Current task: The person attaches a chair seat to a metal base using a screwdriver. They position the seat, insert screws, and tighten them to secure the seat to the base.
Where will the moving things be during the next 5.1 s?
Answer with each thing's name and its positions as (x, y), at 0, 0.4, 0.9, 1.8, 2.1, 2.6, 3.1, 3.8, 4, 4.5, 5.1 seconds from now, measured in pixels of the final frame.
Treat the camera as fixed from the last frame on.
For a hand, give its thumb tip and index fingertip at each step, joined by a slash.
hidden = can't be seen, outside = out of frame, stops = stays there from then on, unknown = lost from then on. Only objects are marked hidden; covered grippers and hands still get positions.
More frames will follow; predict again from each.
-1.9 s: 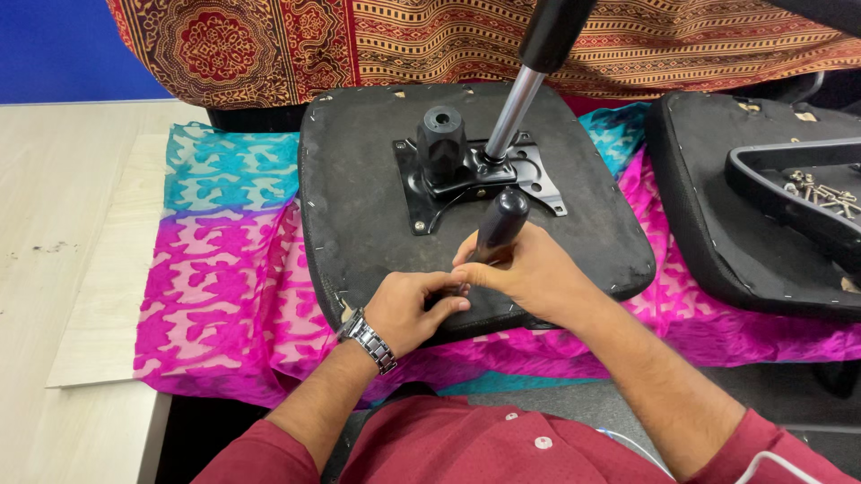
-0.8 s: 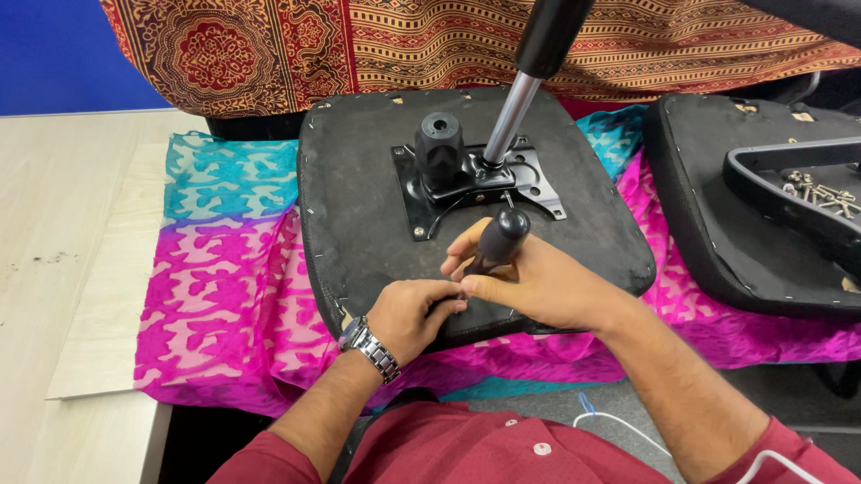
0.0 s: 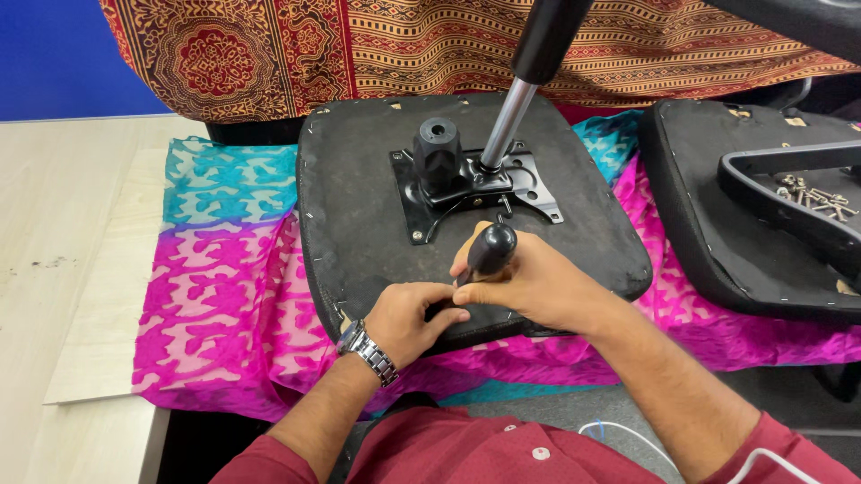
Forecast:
right hand: (459, 296)/(460, 273) (462, 297)/(466, 276) (462, 296)/(456, 281) (467, 300)/(456, 285) (463, 312)/(448, 289) (467, 297)/(467, 276) (469, 297)/(459, 279) (467, 289)/(465, 259) (470, 289)/(459, 266) (465, 297)/(468, 274) (471, 295)/(459, 263)

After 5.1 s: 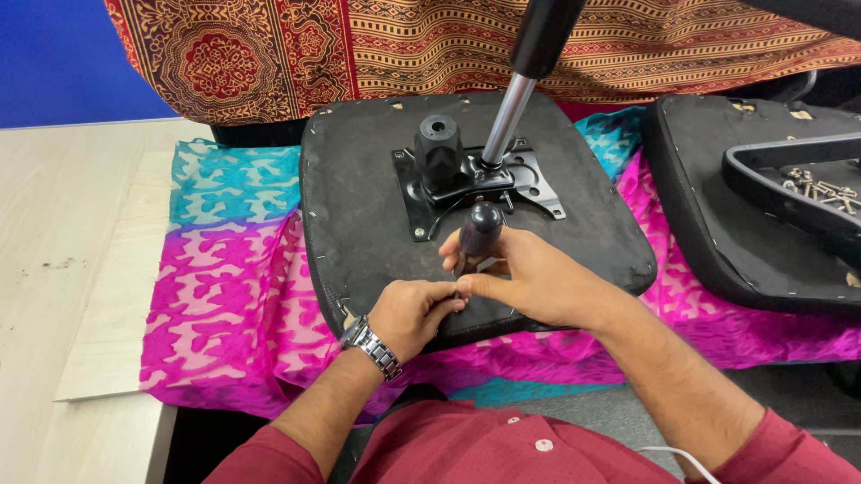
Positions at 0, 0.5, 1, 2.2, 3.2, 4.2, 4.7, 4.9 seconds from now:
black-handled screwdriver: (476, 241) (473, 244) (489, 240) (469, 239) (474, 241) (490, 263) (523, 235) (494, 276)
left hand: (461, 303)/(466, 290) (458, 303)/(461, 289) (457, 302)/(454, 293) (459, 302)/(463, 294) (460, 312)/(459, 296) (459, 304)/(458, 293) (456, 313)/(466, 290) (428, 295)/(435, 286)
right hand: (464, 289)/(452, 258) (459, 285)/(454, 260) (458, 282)/(471, 265) (448, 279)/(453, 251) (455, 285)/(463, 261) (449, 299)/(447, 271) (474, 250)/(483, 266) (470, 295)/(464, 292)

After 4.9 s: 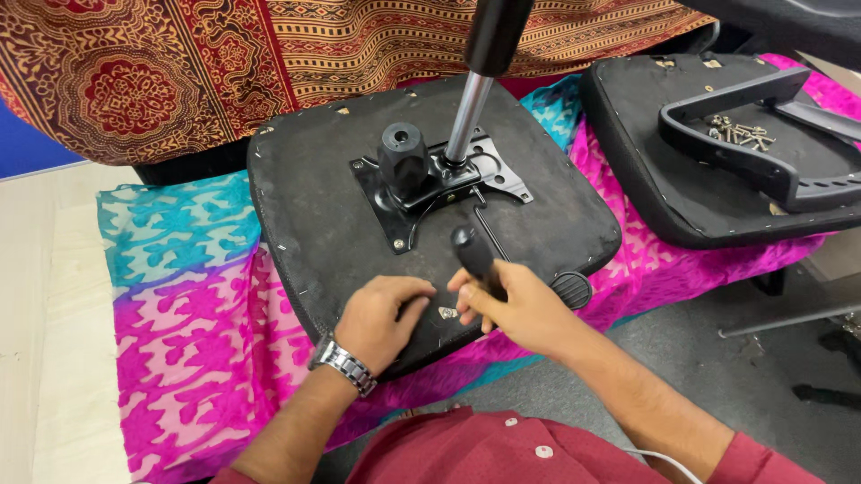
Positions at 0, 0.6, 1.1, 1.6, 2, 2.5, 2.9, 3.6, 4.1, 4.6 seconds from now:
black-handled screwdriver: (484, 269) (512, 327) (512, 335) (550, 316) (607, 292) (642, 277) (628, 250) (619, 373) (648, 352) (675, 330)
black chair seat with metal mechanism and gas cylinder: (430, 215) (430, 215) (418, 218) (428, 223) (464, 223) (474, 242) (457, 242) (462, 243) (474, 225) (484, 231)
left hand: (423, 300)/(428, 290) (307, 243)/(248, 233) (297, 202)/(272, 236) (300, 199)/(306, 212) (340, 212)/(329, 218) (356, 262)/(344, 255) (363, 293)/(347, 283) (328, 289)/(336, 302) (271, 281)/(279, 266) (267, 211)/(256, 184)
right hand: (465, 292)/(457, 290) (484, 318)/(482, 343) (492, 321)/(494, 331) (534, 287)/(519, 292) (571, 270)/(562, 271) (600, 266)/(587, 267) (589, 246)/(570, 250) (631, 340)/(594, 364) (641, 317)/(620, 328) (654, 297)/(621, 297)

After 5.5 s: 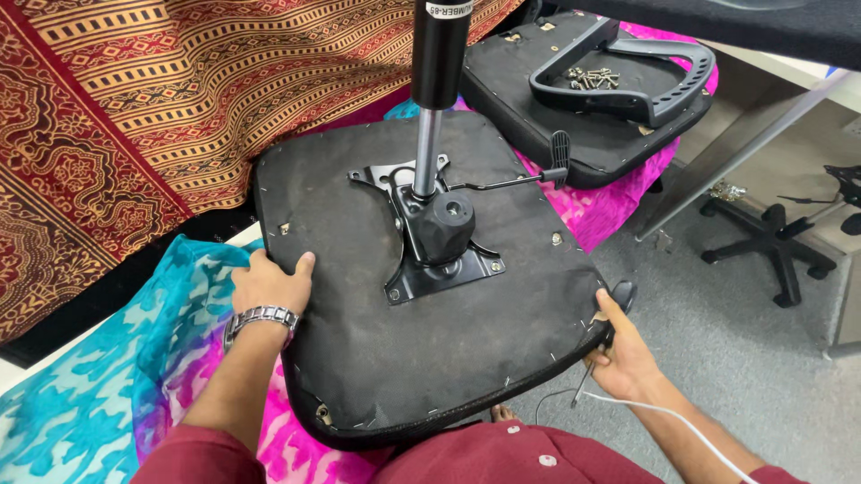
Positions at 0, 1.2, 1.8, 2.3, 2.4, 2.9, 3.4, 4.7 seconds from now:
black-handled screwdriver: (608, 323) (606, 314) (613, 235) (582, 133) (573, 116) (492, 121) (425, 132) (486, 226)
black chair seat with metal mechanism and gas cylinder: (428, 261) (418, 254) (386, 240) (361, 239) (370, 241) (352, 300) (337, 330) (269, 293)
left hand: (312, 258)/(262, 258) (272, 179)/(249, 193) (208, 222)/(210, 235) (183, 320)/(178, 314) (190, 352)/(183, 340) (232, 474)/(205, 463) outside outside
right hand: (603, 293)/(598, 309) (574, 300)/(569, 302) (581, 239)/(575, 235) (554, 144)/(535, 146) (545, 132)/(524, 139) (471, 139)/(460, 151) (414, 152)/(405, 169) (459, 230)/(468, 233)

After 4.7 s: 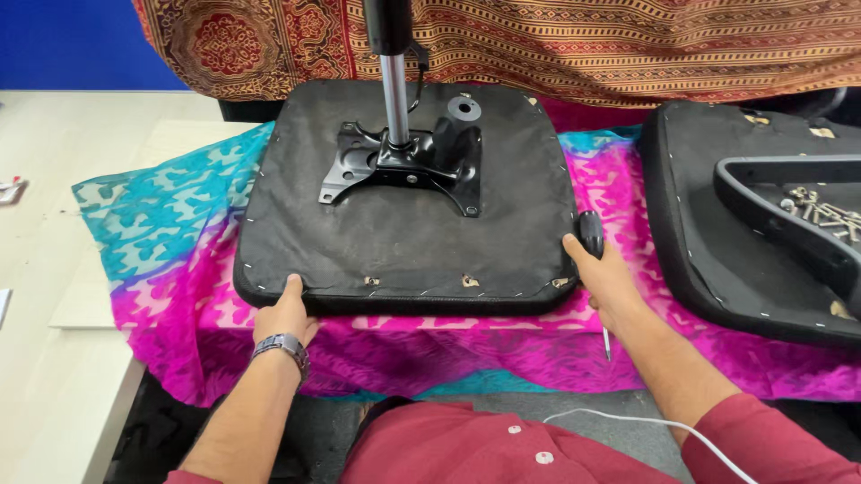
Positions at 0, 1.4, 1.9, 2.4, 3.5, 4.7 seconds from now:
black-handled screwdriver: (595, 255) (594, 299) (653, 328) (722, 326) outside (796, 293)
black chair seat with metal mechanism and gas cylinder: (408, 192) (405, 207) (419, 210) stops
left hand: (288, 273)/(291, 305) (420, 283)/(421, 266) (557, 306)/(565, 280) (597, 295)/(601, 262) outside (723, 324)/(726, 317)
right hand: (566, 239)/(575, 251) (571, 273)/(577, 284) (624, 315)/(626, 324) (693, 321)/(688, 322) outside (769, 285)/(756, 286)

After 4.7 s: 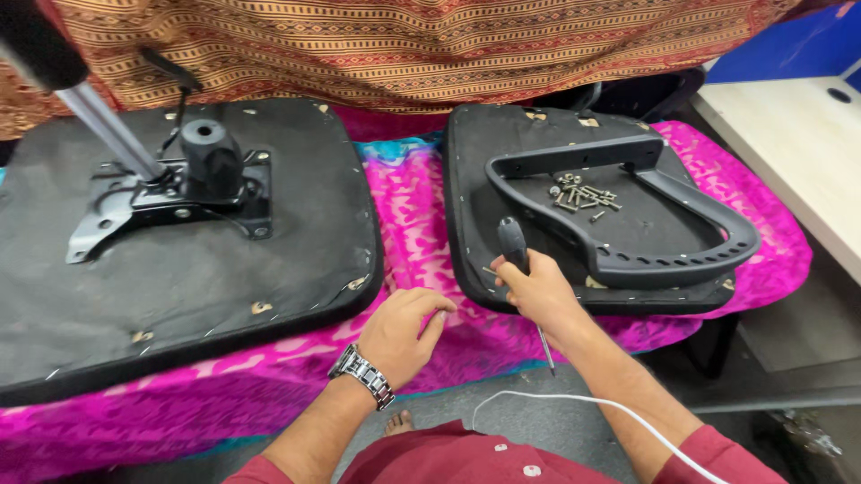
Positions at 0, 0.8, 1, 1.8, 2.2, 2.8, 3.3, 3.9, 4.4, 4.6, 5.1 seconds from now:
black-handled screwdriver: (522, 272) (337, 319) (313, 299) (302, 293) (300, 291) (300, 291) (304, 291) (299, 241) (282, 228) (288, 220) (256, 176)
small silver screw: (490, 272) (305, 304) (285, 291) (275, 295) (273, 294) (273, 294) (277, 296) (262, 235) (250, 230) (245, 227) (254, 228)
left hand: (442, 317)/(448, 309) (200, 269)/(203, 261) (219, 240)/(229, 247) (224, 236)/(233, 246) (232, 241)/(240, 247) (234, 236)/(241, 235) (239, 237)/(234, 242) (234, 232)/(246, 224) (243, 232)/(250, 216) (245, 228)/(245, 218) (253, 230)/(262, 221)
right hand: (497, 268)/(494, 269) (308, 310)/(314, 303) (283, 299)/(296, 290) (276, 302)/(287, 295) (274, 302)/(285, 294) (274, 302)/(286, 295) (277, 302)/(289, 296) (271, 228)/(280, 236) (251, 228)/(265, 235) (257, 201)/(271, 210) (232, 170)/(250, 163)

